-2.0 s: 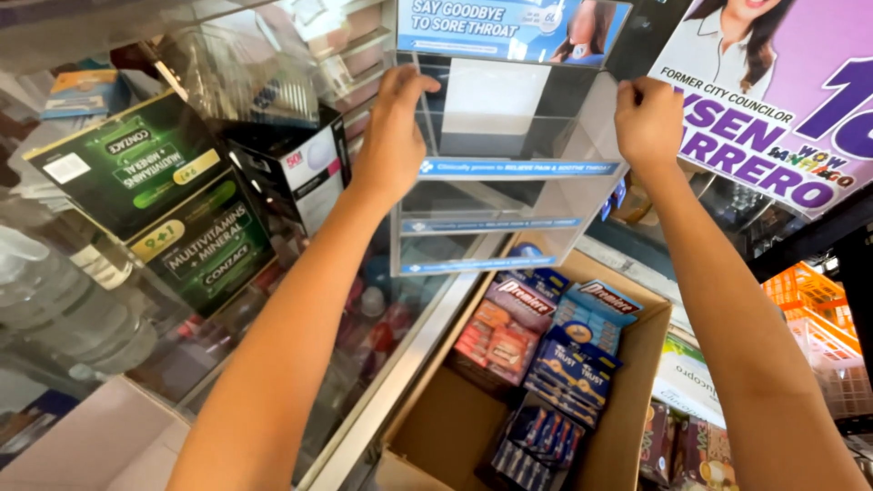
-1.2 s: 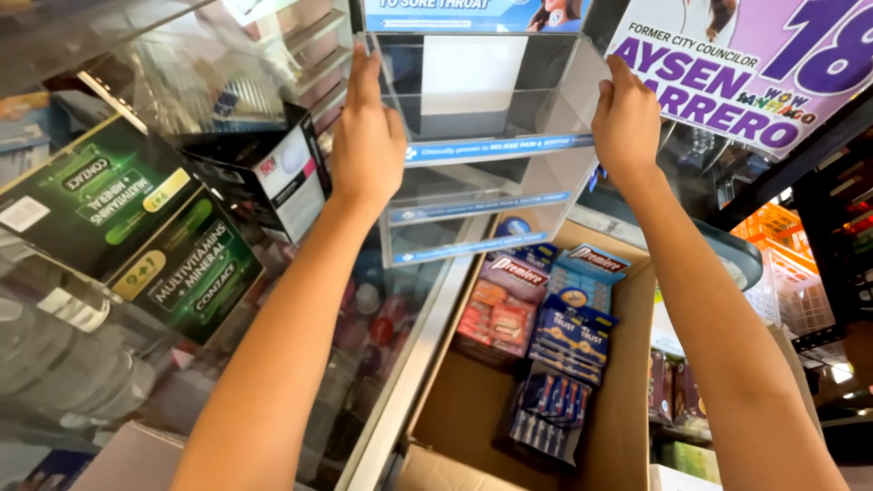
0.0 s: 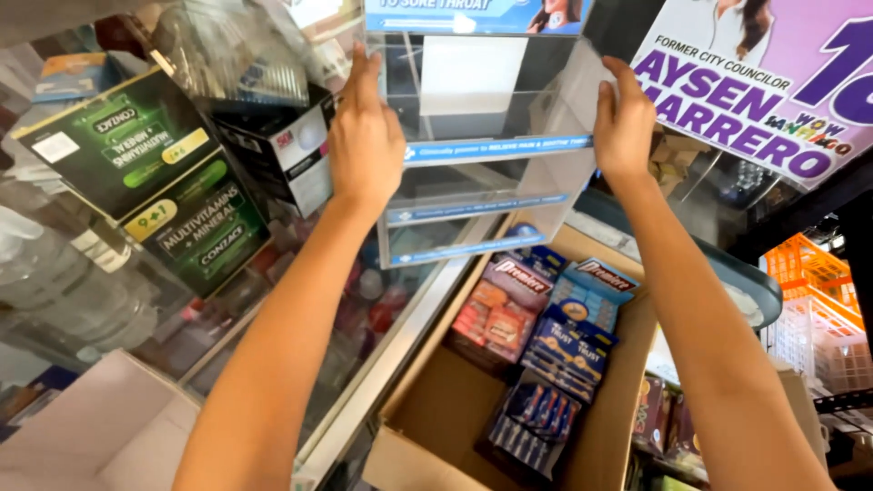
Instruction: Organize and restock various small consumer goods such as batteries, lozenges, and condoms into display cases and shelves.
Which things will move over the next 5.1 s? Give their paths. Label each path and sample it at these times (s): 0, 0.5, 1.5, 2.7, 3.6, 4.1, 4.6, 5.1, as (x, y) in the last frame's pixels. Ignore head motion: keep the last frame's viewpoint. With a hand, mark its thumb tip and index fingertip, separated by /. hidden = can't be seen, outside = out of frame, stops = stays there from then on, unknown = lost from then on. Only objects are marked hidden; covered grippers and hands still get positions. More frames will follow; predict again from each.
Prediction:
clear acrylic tiered display stand with blue labels: (483, 130) (477, 115) (430, 195) stops
white and green Glucopro box: hidden hidden outside outside outside outside (771, 386) (727, 360)
left hand: (379, 105)/(372, 54) (383, 93)/(373, 51) (526, 397)/(513, 387) outside outside outside (767, 439)/(747, 354) (742, 418)/(742, 397)
right hand: (608, 83)/(608, 59) (591, 83)/(598, 51) (596, 376)/(587, 365) outside outside outside (826, 432)/(832, 407) (781, 471)/(784, 458)

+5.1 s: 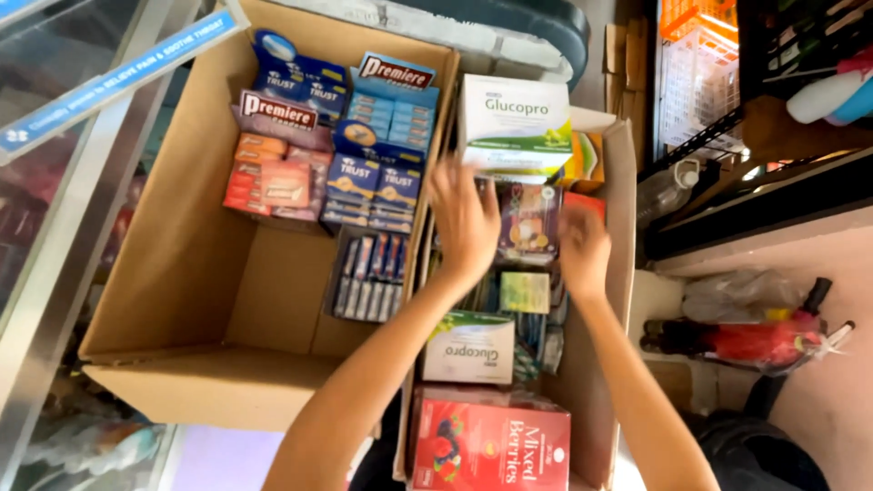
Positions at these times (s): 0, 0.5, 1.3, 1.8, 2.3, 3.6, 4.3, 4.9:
white and green Glucopro box: (469, 349) (488, 361) (534, 145) (511, 64) (474, 61) stops
small light green box: (525, 292) (525, 292) (525, 292) (525, 292) (508, 282) (566, 180) (568, 168) (568, 168)
left hand: (493, 191)/(483, 168) (467, 336)/(465, 331) (526, 163)/(520, 67) (509, 115)/(511, 63) (483, 299)/(499, 267) (496, 329)/(484, 307) (456, 379)/(439, 377) (448, 340)/(437, 312)
right hand: (563, 226)/(566, 212) (498, 366)/(499, 352) (566, 191)/(605, 137) (540, 137)/(571, 73) (516, 318)/(523, 262) (570, 238)/(576, 207) (488, 342)/(469, 337) (483, 308)/(480, 300)

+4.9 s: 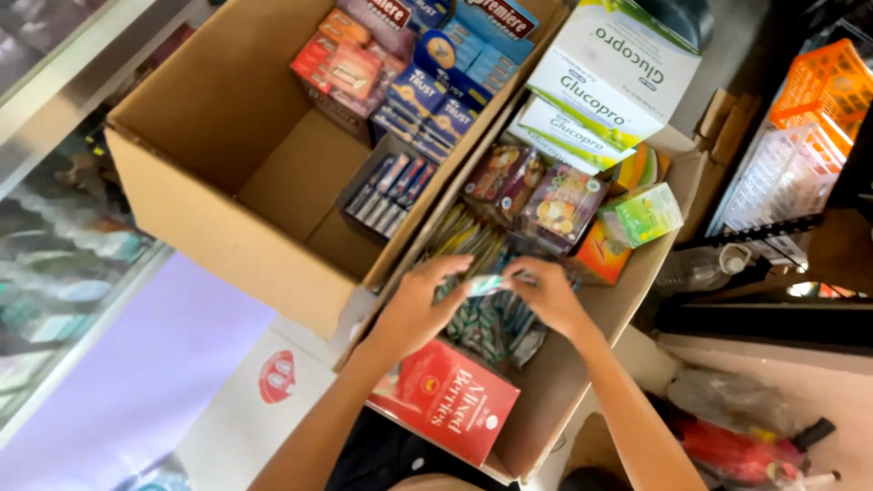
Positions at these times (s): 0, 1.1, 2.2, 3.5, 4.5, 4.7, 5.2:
green and white striped lozenge packet: (484, 285) (344, 376) (213, 333) (384, 252) (237, 224) (77, 205) outside
green and white striped lozenge packet: hidden hidden hidden (484, 264) (264, 263) (113, 244) outside
left hand: (470, 292)/(469, 267) (321, 404)/(298, 330) (244, 337)/(252, 322) (380, 283)/(380, 270) (316, 271)/(239, 201) (164, 241)/(91, 168) outside
right hand: (500, 294)/(500, 286) (398, 367)/(393, 347) (484, 309)/(462, 314) (508, 273)/(495, 265) (321, 216)/(325, 200) (179, 199)/(182, 120) outside

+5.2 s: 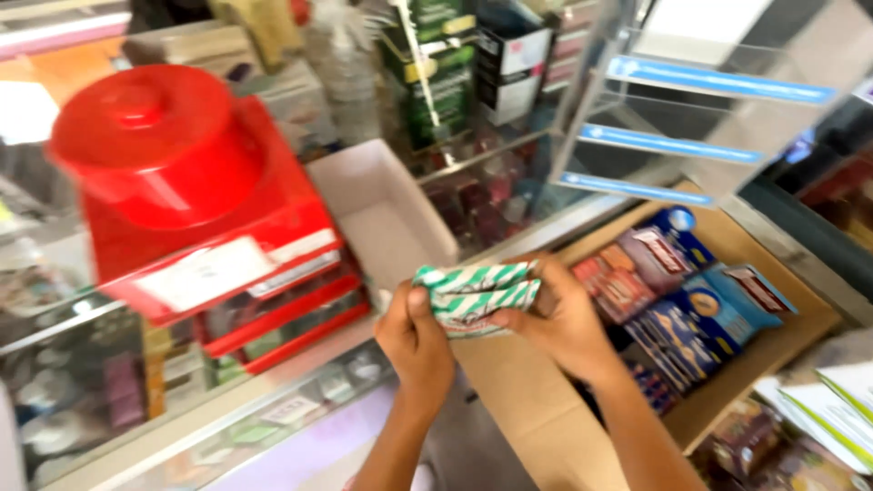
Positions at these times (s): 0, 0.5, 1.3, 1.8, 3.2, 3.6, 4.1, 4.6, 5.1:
green and white striped lozenge packet: (476, 293) (409, 213) (364, 209) (361, 219) (379, 204) stops
green and white striped lozenge packet: (480, 312) (411, 219) (366, 213) (362, 224) (381, 210) stops
left hand: (420, 284)/(438, 283) (397, 254)/(364, 178) (377, 289)/(379, 278) (392, 282)/(397, 269) (425, 284)/(419, 270) (656, 417)/(620, 393) outside outside outside
right hand: (500, 307)/(509, 273) (425, 222)/(413, 198) (392, 192)/(383, 192) (376, 204)/(374, 201) (424, 217)/(409, 197) (673, 385)/(656, 347) outside outside outside

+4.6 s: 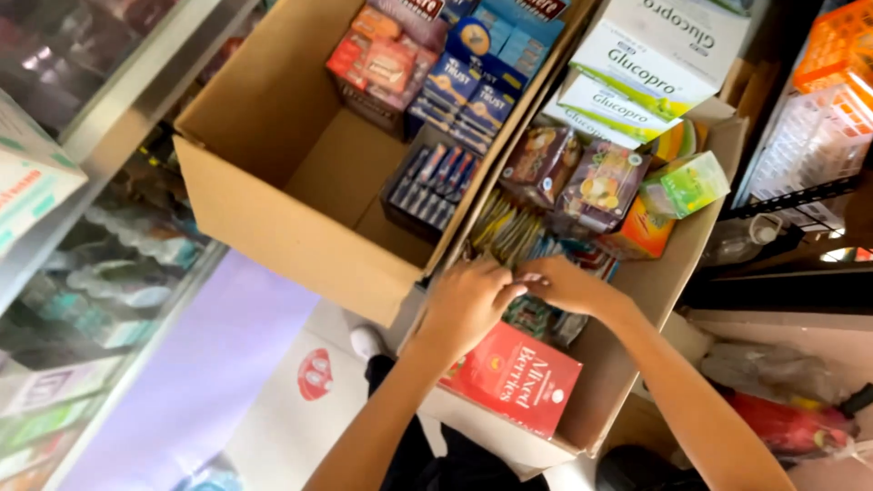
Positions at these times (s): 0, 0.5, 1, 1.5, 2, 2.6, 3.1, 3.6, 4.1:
green and white striped lozenge packet: hidden hidden hidden (543, 231) (556, 209) (267, 228) outside outside outside
green and white striped lozenge packet: hidden hidden hidden (517, 252) (475, 210) (108, 269) outside outside outside
left hand: (519, 290)/(504, 290) (512, 282)/(510, 275) (514, 274)/(514, 265) (538, 262)/(517, 207) (486, 224)/(465, 191) (145, 289)/(92, 237) outside outside outside
right hand: (524, 286)/(518, 280) (505, 300)/(492, 289) (505, 314)/(489, 312) (540, 237)/(540, 223) (544, 248)/(541, 202) (299, 239)/(283, 184) outside outside outside

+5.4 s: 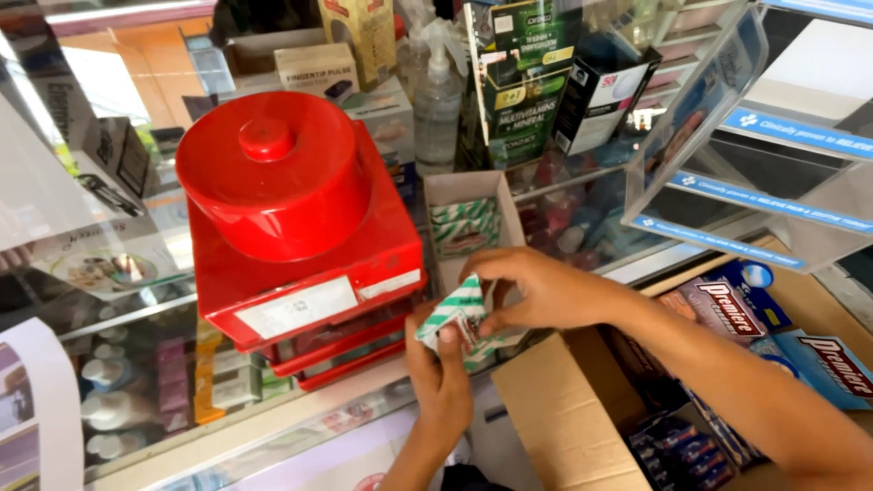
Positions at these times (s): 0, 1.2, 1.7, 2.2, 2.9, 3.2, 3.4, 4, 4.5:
green and white striped lozenge packet: (454, 316) (450, 257) (448, 253) (450, 254) (477, 265) (477, 265) hidden hidden hidden
left hand: (450, 327)/(450, 306) (459, 320)/(447, 313) (459, 324)/(451, 318) (463, 325)/(453, 316) (647, 487)/outside outside outside outside outside
right hand: (488, 331)/(468, 306) (469, 299)/(459, 295) (473, 287)/(466, 283) (477, 277)/(472, 274) (738, 482)/(719, 432) outside outside outside outside

